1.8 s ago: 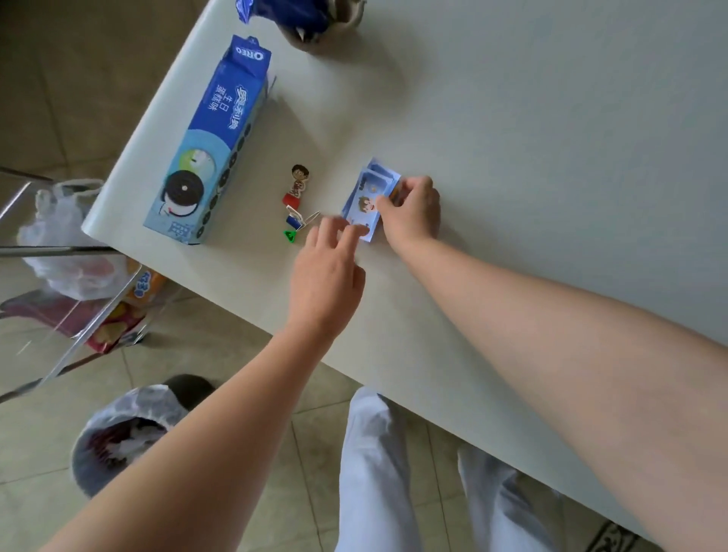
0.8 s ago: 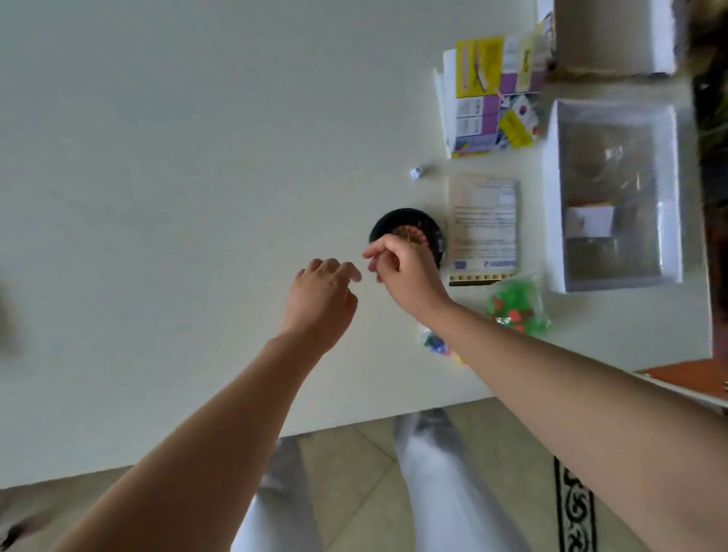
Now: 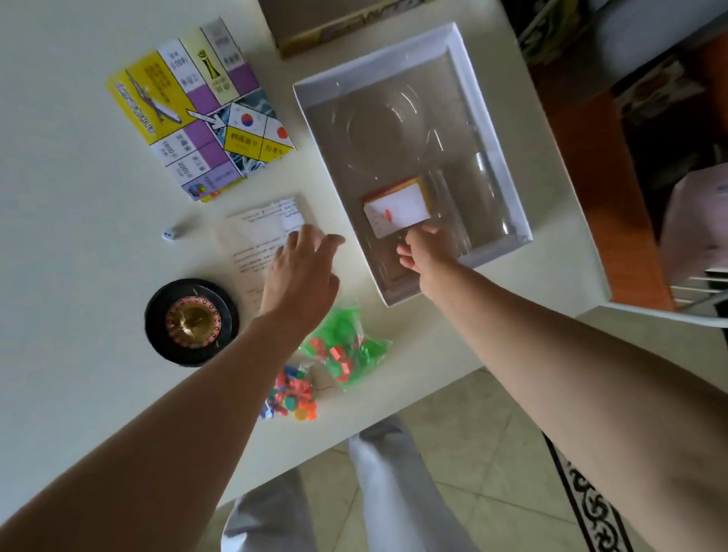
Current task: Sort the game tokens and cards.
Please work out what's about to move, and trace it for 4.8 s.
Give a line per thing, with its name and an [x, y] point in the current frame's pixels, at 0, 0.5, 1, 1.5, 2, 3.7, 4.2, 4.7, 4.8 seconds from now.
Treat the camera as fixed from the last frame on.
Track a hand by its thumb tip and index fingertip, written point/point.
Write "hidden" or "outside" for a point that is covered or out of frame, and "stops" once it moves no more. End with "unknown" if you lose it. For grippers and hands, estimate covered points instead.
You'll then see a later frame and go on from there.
stack of red chance cards: hidden hidden hidden hidden hidden [395, 199] [395, 199] [383, 200] [376, 206]
stack of white-faced cards with orange edges: [397, 208] [397, 208] [402, 203] [401, 204] [397, 204] [365, 227] [330, 221] [318, 231] [320, 236]
left hand: [321, 272]/[335, 239] [383, 231]/[378, 205] [380, 223]/[386, 204] [371, 222]/[384, 201] [373, 230]/[383, 200] [360, 249]/[368, 251] [324, 241]/[344, 237] [311, 243]/[328, 241] [308, 248]/[320, 242]
right hand: [416, 240]/[407, 231] [409, 222]/[408, 215] [394, 230]/[398, 218] [418, 218]/[433, 195] [405, 214]/[424, 201] [413, 222]/[404, 222] [385, 204]/[387, 201] [407, 174]/[380, 182] [398, 158]/[374, 179]

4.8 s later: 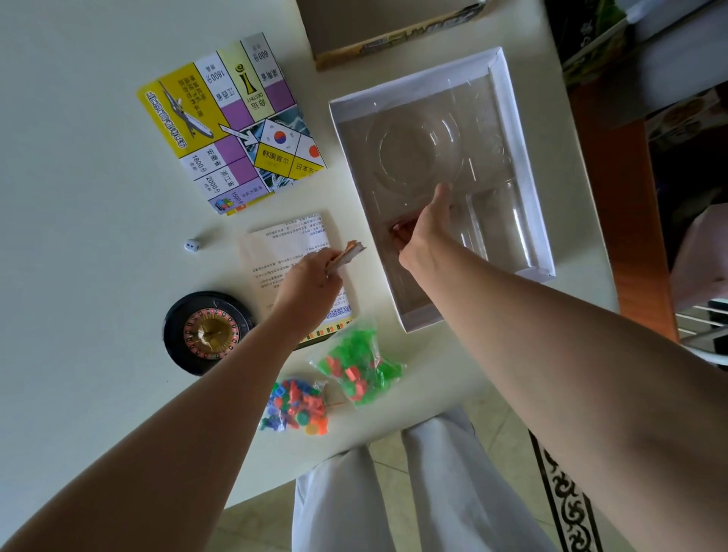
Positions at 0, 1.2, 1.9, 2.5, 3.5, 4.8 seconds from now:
stack of red chance cards: [402, 229] [403, 229] [387, 273] [334, 272] [174, 338] outside
stack of white-faced cards with orange edges: [345, 257] [382, 250] [362, 332] [322, 275] [169, 362] hidden
yellow round token: hidden hidden [409, 236] hidden [209, 283] [62, 472]
left hand: [333, 273]/[345, 265] [403, 276]/[398, 265] [388, 303]/[394, 305] [336, 300]/[353, 293] [196, 349]/[200, 346] outside
right hand: [430, 185]/[402, 202] [387, 249]/[383, 260] [386, 245]/[375, 280] [406, 264]/[399, 239] [221, 274]/[228, 269] outside

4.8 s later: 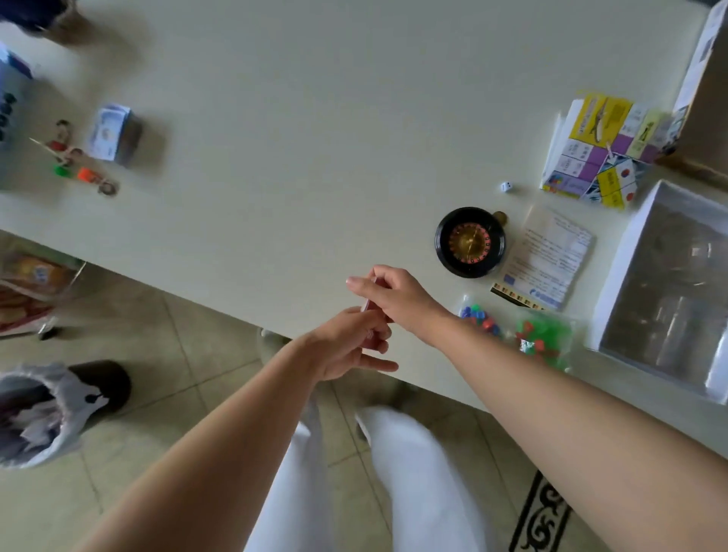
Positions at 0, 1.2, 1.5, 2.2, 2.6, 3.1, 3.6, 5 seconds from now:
stack of red chance cards: [369, 299] [115, 228] [123, 208] [50, 195] [37, 190] [60, 197] [92, 207] [178, 151]
left hand: [387, 331]/[392, 327] [99, 222]/[116, 219] [102, 201]/[117, 196] [26, 185]/[28, 182] [10, 182]/[5, 175] [39, 192]/[35, 183] [67, 196]/[86, 197] [102, 135]/[98, 119]
right hand: [350, 279]/[363, 296] [120, 217]/[117, 214] [127, 200]/[125, 198] [66, 193]/[72, 191] [56, 189]/[62, 188] [71, 197]/[73, 194] [93, 206]/[102, 200] [173, 148]/[204, 144]

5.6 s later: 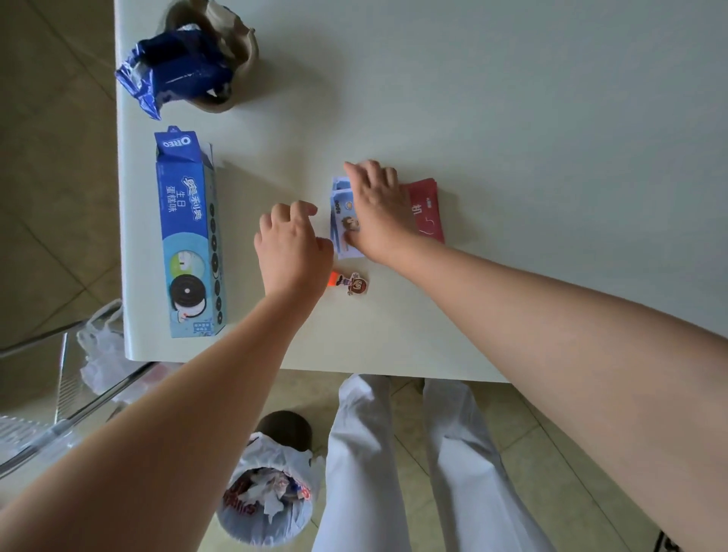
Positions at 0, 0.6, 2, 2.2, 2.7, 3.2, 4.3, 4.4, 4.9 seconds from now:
stack of mixed play money: [346, 216] [348, 227] [405, 270] [418, 302] [436, 330] [431, 334] [420, 335] stops
left hand: [310, 237]/[308, 208] [302, 239]/[303, 207] [404, 272]/[415, 277] [419, 298]/[430, 298] [437, 327]/[451, 308] [433, 342]/[442, 322] [423, 348]/[428, 329] [424, 349]/[424, 329] [422, 349]/[418, 332]
right hand: [349, 226]/[348, 165] [348, 230]/[363, 190] [402, 272]/[410, 238] [418, 291]/[409, 286] [442, 318]/[445, 302] [456, 313]/[456, 307] [446, 318]/[437, 315] stops

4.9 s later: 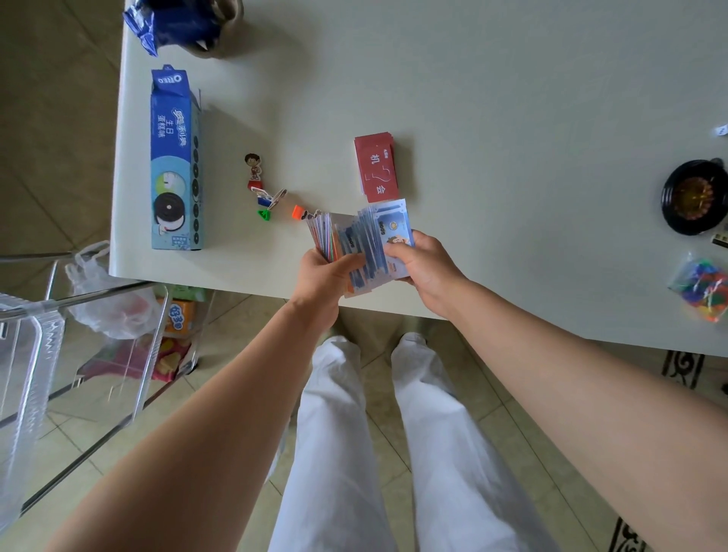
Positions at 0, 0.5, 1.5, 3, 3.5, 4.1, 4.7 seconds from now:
stack of mixed play money: [358, 245] [355, 248] [367, 225] [419, 227] [401, 226] [435, 242] [459, 234]
bunch of blue play money: hidden hidden [422, 233] [475, 245] [445, 252] hidden hidden
left hand: [365, 258]/[361, 241] [359, 252]/[359, 240] [381, 247]/[384, 228] [432, 249]/[435, 245] [413, 241]/[419, 239] [454, 252]/[459, 247] [472, 257]/[481, 243]
right hand: [385, 240]/[379, 239] [383, 248]/[376, 246] [431, 247]/[433, 236] [460, 252]/[460, 256] [441, 256]/[444, 260] [451, 246]/[453, 246] [494, 249]/[494, 249]

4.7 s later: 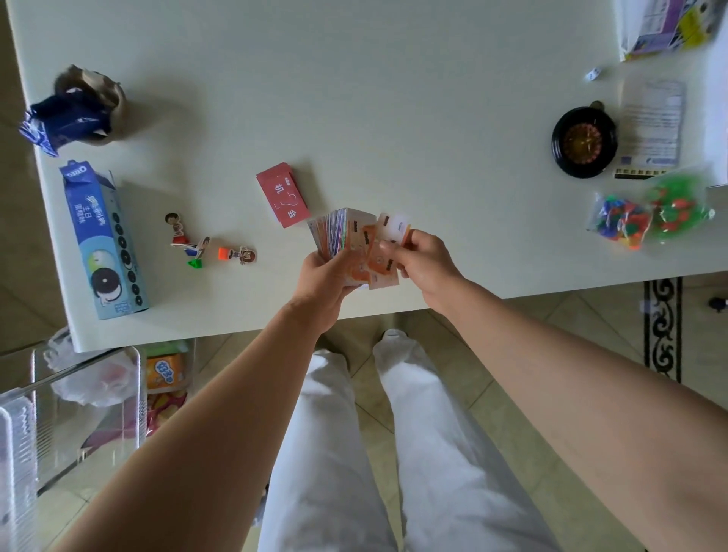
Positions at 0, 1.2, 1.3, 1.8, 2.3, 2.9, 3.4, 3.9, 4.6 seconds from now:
stack of mixed play money: [344, 240] [352, 229] [354, 230] [372, 230] [385, 226] [389, 237] [374, 238] [351, 235] [377, 244]
bunch of orange play money: [387, 250] [401, 238] [404, 237] [414, 241] [405, 242] [406, 249] [403, 258] [391, 253] [404, 229]
left hand: [361, 257]/[365, 243] [387, 246]/[380, 235] [385, 247]/[381, 235] [393, 251]/[395, 235] [393, 245]/[396, 228] [395, 257]/[398, 256] [394, 255]/[390, 252] [368, 248]/[371, 250] [388, 244]/[392, 239]
right hand: [384, 244]/[385, 244] [397, 240]/[393, 234] [399, 238]/[396, 233] [409, 244]/[406, 234] [424, 245]/[423, 238] [424, 255]/[419, 251] [409, 256]/[411, 258] [404, 251]/[412, 248] [394, 242]/[395, 242]

